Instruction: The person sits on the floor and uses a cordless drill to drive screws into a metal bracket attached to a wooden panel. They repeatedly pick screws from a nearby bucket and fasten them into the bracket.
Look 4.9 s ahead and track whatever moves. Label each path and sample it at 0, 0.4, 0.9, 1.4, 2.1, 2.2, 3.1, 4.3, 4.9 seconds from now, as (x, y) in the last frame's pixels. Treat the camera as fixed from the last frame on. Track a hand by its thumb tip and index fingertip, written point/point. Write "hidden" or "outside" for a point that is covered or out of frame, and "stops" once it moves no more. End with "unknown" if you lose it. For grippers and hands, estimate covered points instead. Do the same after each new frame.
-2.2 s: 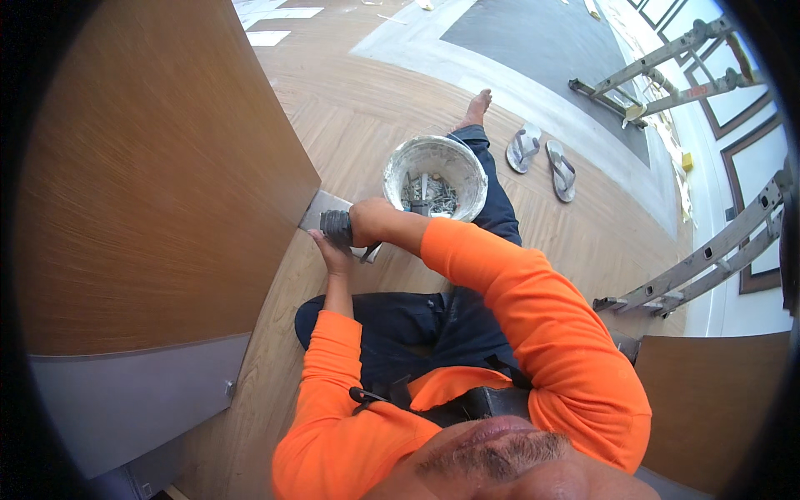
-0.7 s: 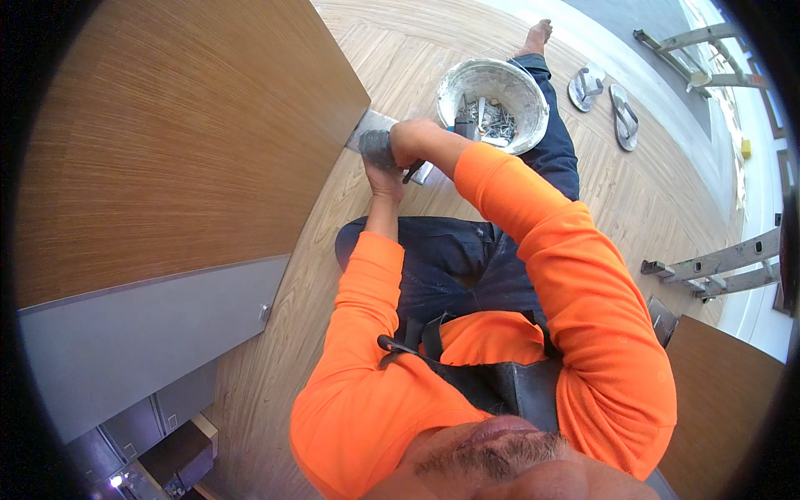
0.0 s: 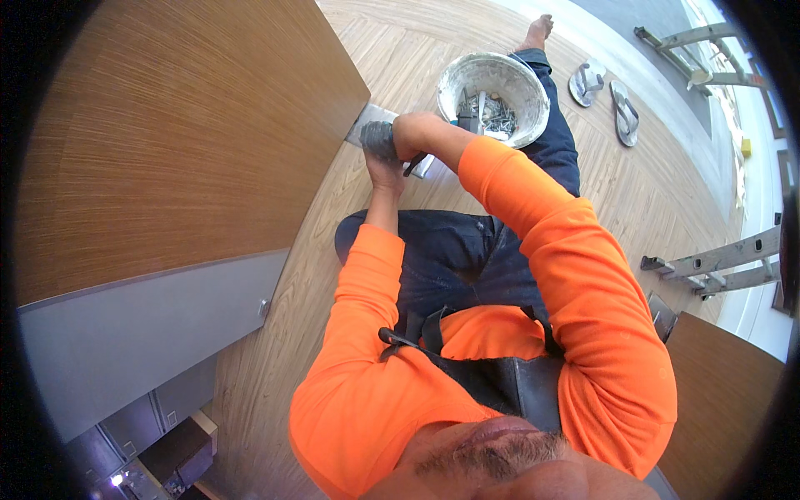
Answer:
blue and black cordless drill: (380, 140) (386, 141) (426, 138) (465, 159) (479, 163) (491, 165) (602, 142) (590, 131) (587, 127)
left hand: (362, 138)/(386, 125) (366, 137)/(387, 124) (409, 163)/(402, 162) (414, 173)/(409, 166) (405, 176)/(395, 171) (422, 176)/(411, 171) (482, 109)/(482, 101) (476, 116)/(485, 114) (500, 100)/(496, 98)
right hand: (410, 154)/(412, 147) (416, 156)/(418, 149) (429, 169)/(443, 153) (451, 181)/(452, 169) (475, 185)/(461, 179) (491, 184)/(473, 179) (616, 159)/(585, 114) (602, 148)/(573, 119) (593, 145)/(571, 126)

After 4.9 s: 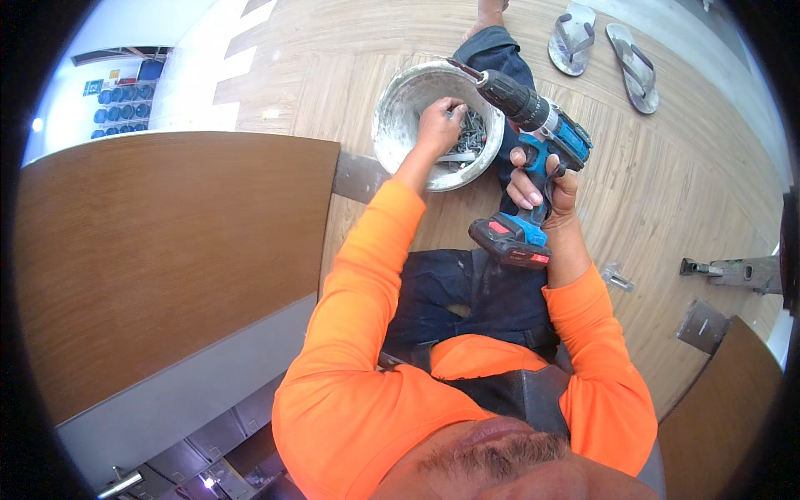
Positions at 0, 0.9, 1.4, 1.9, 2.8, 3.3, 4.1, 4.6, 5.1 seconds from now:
left hand: (462, 109)/(460, 105) (439, 134)/(435, 126) (463, 147)/(467, 141) (464, 130)/(465, 123) (461, 136)/(459, 127) (465, 137)/(460, 132) (474, 128)/(459, 124) stops

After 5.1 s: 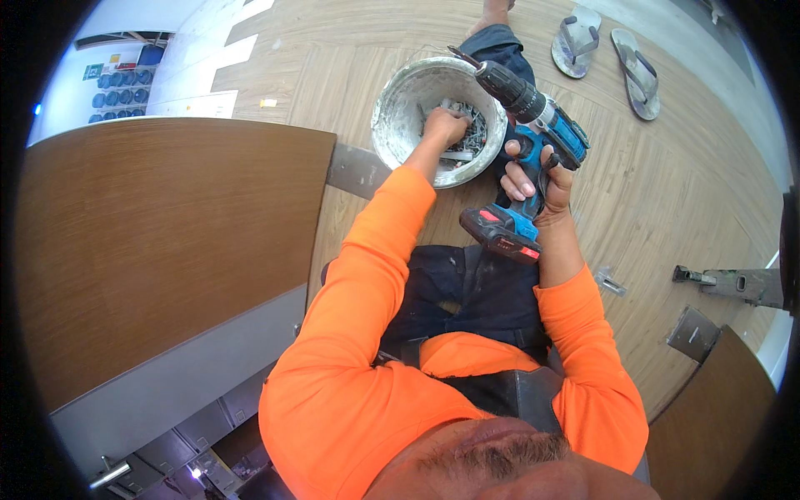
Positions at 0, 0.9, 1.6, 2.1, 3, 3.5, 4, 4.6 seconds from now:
left hand: (472, 121)/(462, 118) (431, 111)/(443, 108) (455, 119)/(459, 122) (452, 123)/(449, 119) (462, 144)/(461, 132) (468, 136)/(465, 128) (458, 146)/(456, 142) (460, 134)/(457, 131)

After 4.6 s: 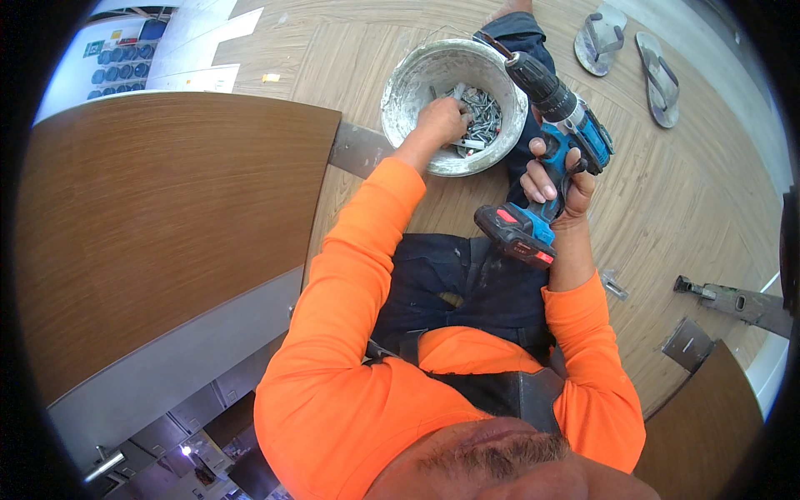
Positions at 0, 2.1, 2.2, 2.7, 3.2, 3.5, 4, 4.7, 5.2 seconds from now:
blue and black cordless drill: (562, 127) (560, 131) (562, 130) (558, 130) (536, 137) (479, 194) (449, 206) (444, 196) (418, 194)
small metal screw: hidden hidden hidden hidden (401, 105) (378, 139) (376, 165) (404, 175) (429, 172)
left hand: (470, 121)/(466, 118) (468, 115)/(464, 109) (468, 116)/(467, 110) (476, 115)/(473, 109) (396, 110)/(395, 97) (363, 139)/(365, 132) (368, 168)/(371, 164) (399, 175)/(400, 170) (425, 171)/(429, 166)
right hand: (581, 153)/(543, 131) (579, 152)/(543, 128) (578, 151)/(542, 127) (576, 150)/(539, 134) (544, 159)/(515, 135) (461, 224)/(460, 193) (434, 236)/(435, 208) (433, 222)/(438, 203) (417, 219)/(415, 203)

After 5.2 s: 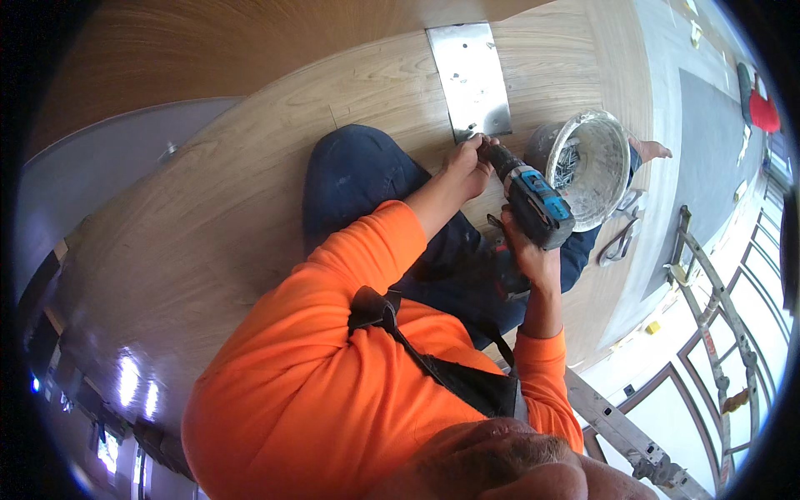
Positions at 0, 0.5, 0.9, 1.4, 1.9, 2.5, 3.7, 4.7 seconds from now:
blue and black cordless drill: (534, 204) (528, 191) (530, 187) (535, 165) (544, 146) (539, 138) (548, 149) (537, 145)
left hand: (477, 133)/(483, 133) (473, 133)/(480, 134) (473, 134)/(483, 137) (476, 132)/(486, 133) (475, 134)/(480, 137) (469, 127)/(475, 122) (574, 146)/(560, 134) (566, 153)/(551, 143)
right hand: (508, 215)/(513, 197) (503, 204)/(509, 187) (504, 198)/(510, 185) (512, 182)/(516, 162) (524, 165)/(526, 147) (517, 159)/(517, 138) (517, 159)/(518, 147) (507, 159)/(514, 136)

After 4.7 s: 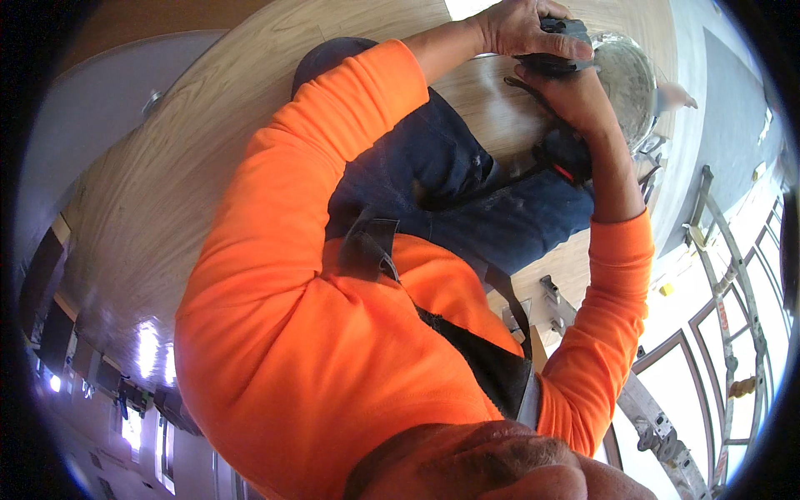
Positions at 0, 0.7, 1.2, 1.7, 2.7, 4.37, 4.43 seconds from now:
blue and black cordless drill: (554, 57) (551, 73) (535, 74) (538, 115) (498, 98) (436, 121) (436, 121)
white bucket of screws: (619, 90) (619, 90) (619, 90) (619, 90) (619, 90) (595, 86) (593, 85)
left hand: (589, 63)/(571, 57) (471, 46)/(477, 43) (469, 45)/(471, 42) (468, 39)/(470, 39) (457, 38)/(458, 28) stops
right hand: (520, 72)/(528, 51) (521, 83)/(527, 69) (511, 91)/(520, 62) (511, 122)/(523, 105) (503, 114)/(513, 100) (592, 142)/(613, 151) (593, 141)/(620, 157)

